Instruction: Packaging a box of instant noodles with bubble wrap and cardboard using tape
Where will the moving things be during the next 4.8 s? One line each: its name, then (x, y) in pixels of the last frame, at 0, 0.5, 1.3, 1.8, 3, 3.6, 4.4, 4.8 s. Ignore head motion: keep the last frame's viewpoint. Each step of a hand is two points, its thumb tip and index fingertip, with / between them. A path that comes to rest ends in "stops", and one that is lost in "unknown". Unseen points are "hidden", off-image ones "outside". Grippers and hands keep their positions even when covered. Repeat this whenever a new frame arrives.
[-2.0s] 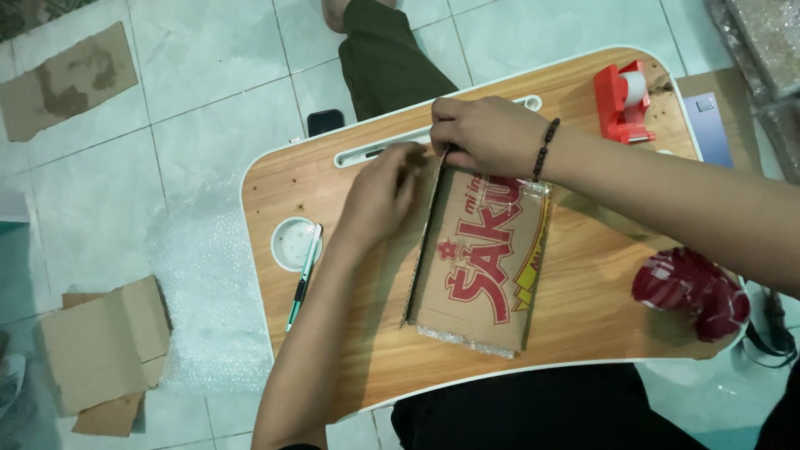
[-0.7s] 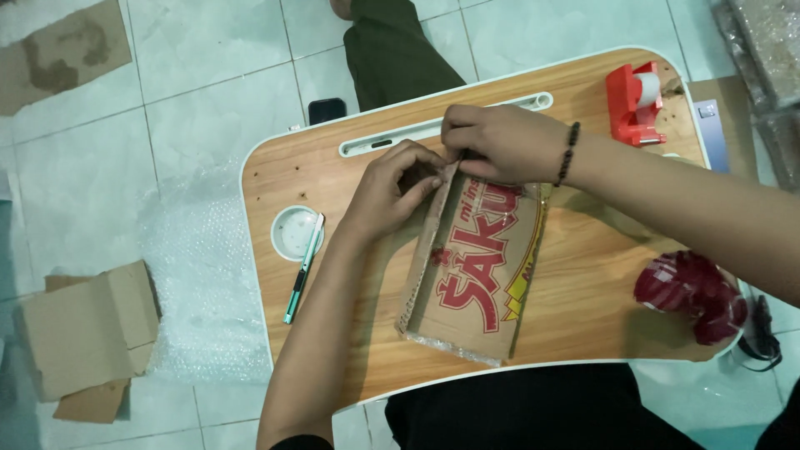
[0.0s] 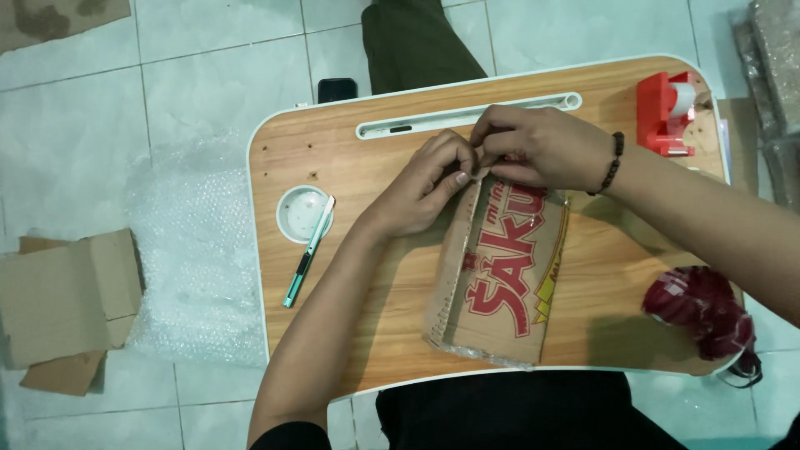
Sakura cardboard package with bubble wrap: (500, 271) (496, 269) (489, 266) (486, 255) (490, 254) (489, 249) (518, 254) (513, 260)
left hand: (472, 170)/(471, 175) (470, 163)/(469, 162) (474, 152)/(457, 134) (458, 170)/(460, 166) (466, 165)/(457, 169) (449, 197)/(436, 212) (499, 235)/(487, 189) (487, 242)/(494, 199)
right hand: (487, 169)/(489, 162) (483, 165)/(482, 155) (476, 155)/(472, 133) (468, 158)/(462, 146) (471, 156)/(471, 149) (501, 285)/(484, 244) (481, 290)/(498, 261) (513, 318)/(499, 271)

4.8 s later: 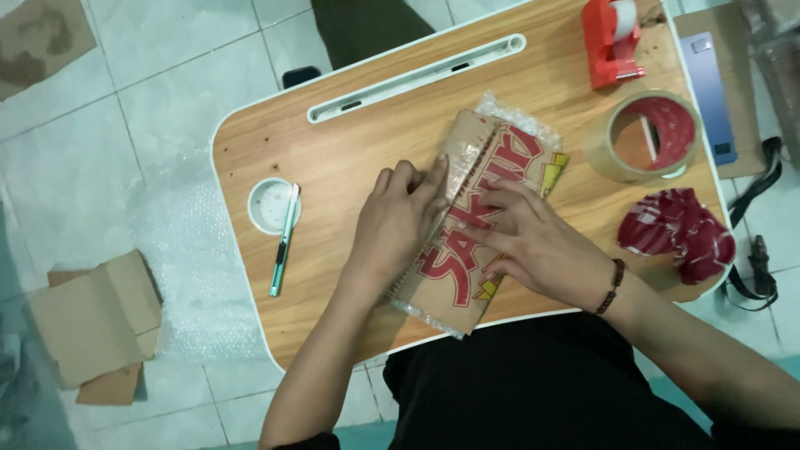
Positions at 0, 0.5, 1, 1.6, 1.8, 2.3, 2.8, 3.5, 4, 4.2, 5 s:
Sakura cardboard package with bubble wrap: (472, 217) (465, 219) (456, 213) (450, 229) (448, 229) (449, 226) (449, 225) (450, 226) (443, 229) stops
left hand: (444, 204)/(445, 160) (443, 202)/(453, 155) (474, 265)/(414, 198) (453, 295)/(416, 217) (452, 294)/(432, 221) (453, 291)/(452, 236) (450, 290)/(443, 260) (452, 297)/(388, 222) (450, 290)/(388, 228) (451, 290)/(387, 228) (452, 292)/(387, 220)
right hand: (482, 273)/(461, 230) (480, 275)/(464, 188) (454, 283)/(451, 181) (469, 292)/(459, 204) (464, 289)/(452, 214) (465, 289)/(444, 235) (466, 286)/(448, 243) (476, 284)/(454, 247) (491, 285)/(469, 203) (490, 284)/(471, 190) (489, 280)/(477, 185)

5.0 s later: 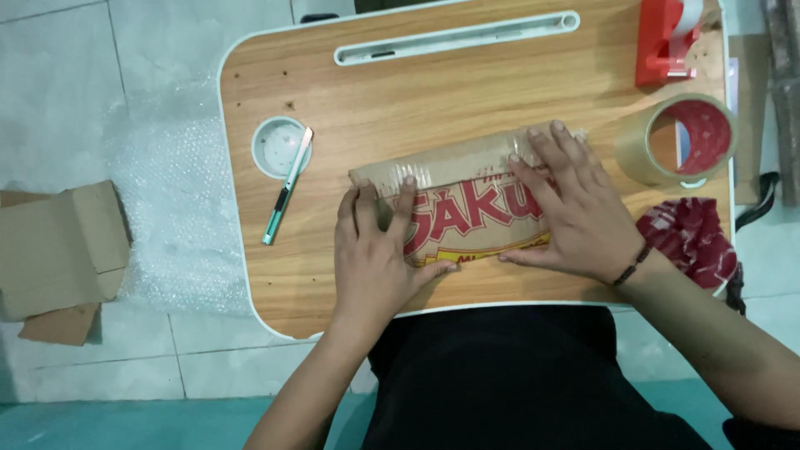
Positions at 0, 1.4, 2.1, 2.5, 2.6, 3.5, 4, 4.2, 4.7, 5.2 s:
Sakura cardboard package with bubble wrap: (460, 202) (487, 200) (488, 196) (488, 196) (488, 196) (488, 196) (488, 196) (488, 196) (488, 196) (494, 176)
clear packing tape roll with red core: (678, 140) (678, 140) (605, 229) (584, 240) (578, 246) (557, 291) (542, 295) (544, 290) (543, 294) (517, 266)
left hand: (459, 265)/(409, 179) (467, 267)/(400, 177) (609, 309)/(573, 170) (600, 289)/(576, 227) (588, 285)/(569, 231) (520, 264)/(518, 265) (503, 270)/(502, 276) (510, 267)/(508, 271) (505, 270)/(505, 273) (480, 243)/(483, 246)
right hand: (501, 258)/(510, 157) (652, 198)/(739, 92) (616, 287)/(684, 170) (582, 297)/(626, 196) (576, 304)/(620, 198) (548, 330)/(576, 320) (527, 328)/(562, 324) (529, 326)/(558, 316) (545, 317)/(558, 307) (506, 283)/(524, 279)

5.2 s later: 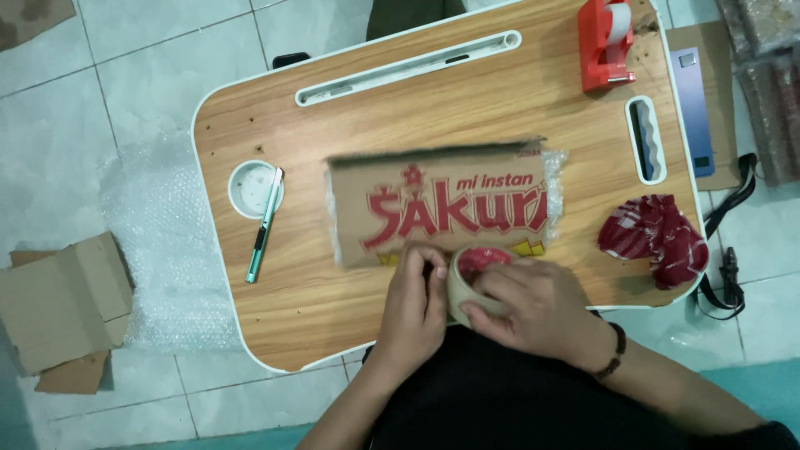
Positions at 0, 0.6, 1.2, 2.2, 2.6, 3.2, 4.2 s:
Sakura cardboard package with bubble wrap: (441, 204) (443, 186) stops
clear packing tape roll with red core: (484, 284) (482, 287) (472, 280) (455, 307) (460, 317) (461, 328) (473, 346)
left hand: (438, 267)/(443, 269) (438, 263)/(439, 265) (444, 259)/(443, 240) (442, 249)/(438, 250) (429, 223)/(432, 221) (416, 202)/(423, 206) (416, 203)/(421, 205)
right hand: (467, 304)/(485, 298) (469, 337)/(487, 303) (464, 314)/(477, 236) (458, 354)/(462, 248) (460, 341)/(456, 277) (469, 344)/(457, 273) (469, 361)/(446, 276)

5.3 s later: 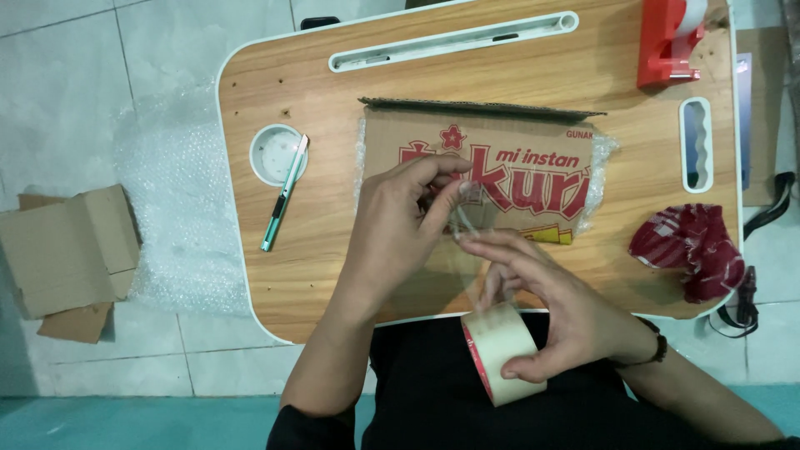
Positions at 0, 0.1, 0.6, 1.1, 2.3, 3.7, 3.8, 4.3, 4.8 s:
clear packing tape roll with red core: (504, 354) (503, 354) (512, 354) (525, 344) (542, 349) (546, 345) (548, 343) (544, 339) (539, 334)
green utility knife: (285, 193) (285, 193) (285, 193) (310, 205) (507, 326) (444, 314) (405, 297) (255, 206) (246, 225)
strip of clear tape: (472, 252) (472, 253) (471, 246) (479, 245) (478, 242) (484, 225) (484, 225) (503, 217) (508, 231)
left hand: (463, 183)/(470, 166) (464, 184)/(469, 162) (370, 175)/(381, 141) (291, 247)/(301, 231) (493, 352)/(472, 361) (413, 343)/(418, 336) (364, 331)/(393, 295) (255, 242)/(247, 205) (429, 281)/(422, 257)
right hand: (497, 369)/(466, 247) (497, 370)/(467, 246) (504, 375)/(479, 235) (507, 370)/(496, 236) (507, 362)/(488, 232) (510, 368)/(501, 226) (511, 369)/(505, 228) (510, 361)/(524, 228) (519, 386)/(523, 240)

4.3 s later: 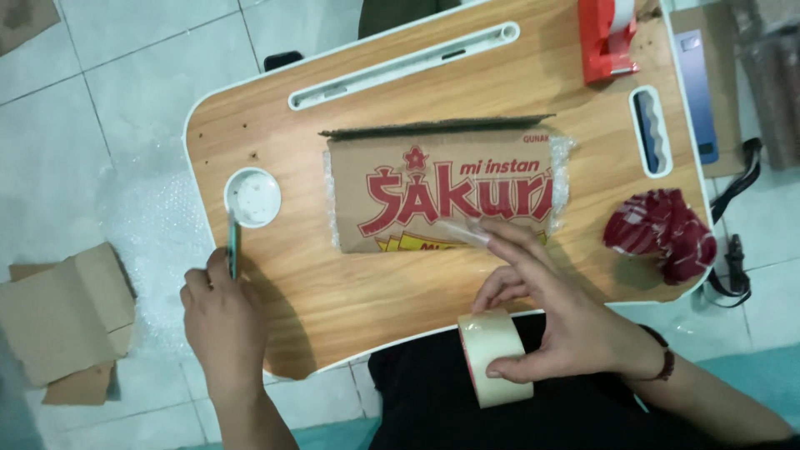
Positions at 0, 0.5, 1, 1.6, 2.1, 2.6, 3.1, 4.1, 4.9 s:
clear packing tape roll with red core: (495, 357) (490, 353) (628, 186) (588, 163) (530, 185) stops
green utility knife: (232, 250) (227, 270) stops
strip of clear tape: (462, 234) (468, 247) (667, 58) (554, 97) (553, 71) (486, 101) (477, 132) (422, 156) (425, 164)
left hand: (234, 287)/(222, 252) (402, 305)/(394, 282) (368, 182)/(336, 140) (374, 186)/(384, 161) (430, 213)/(390, 167) (426, 206)/(409, 170) (416, 210)/(412, 169) (399, 179)/(394, 178) (378, 168)/(388, 190)
right hand: (490, 374)/(482, 242) (500, 399)/(482, 255) (618, 226)/(660, 94) (597, 199)/(557, 102) (620, 176)/(540, 107) (575, 175)/(502, 96) (501, 147)/(475, 136) (416, 163)/(416, 129) (455, 156)/(458, 92)

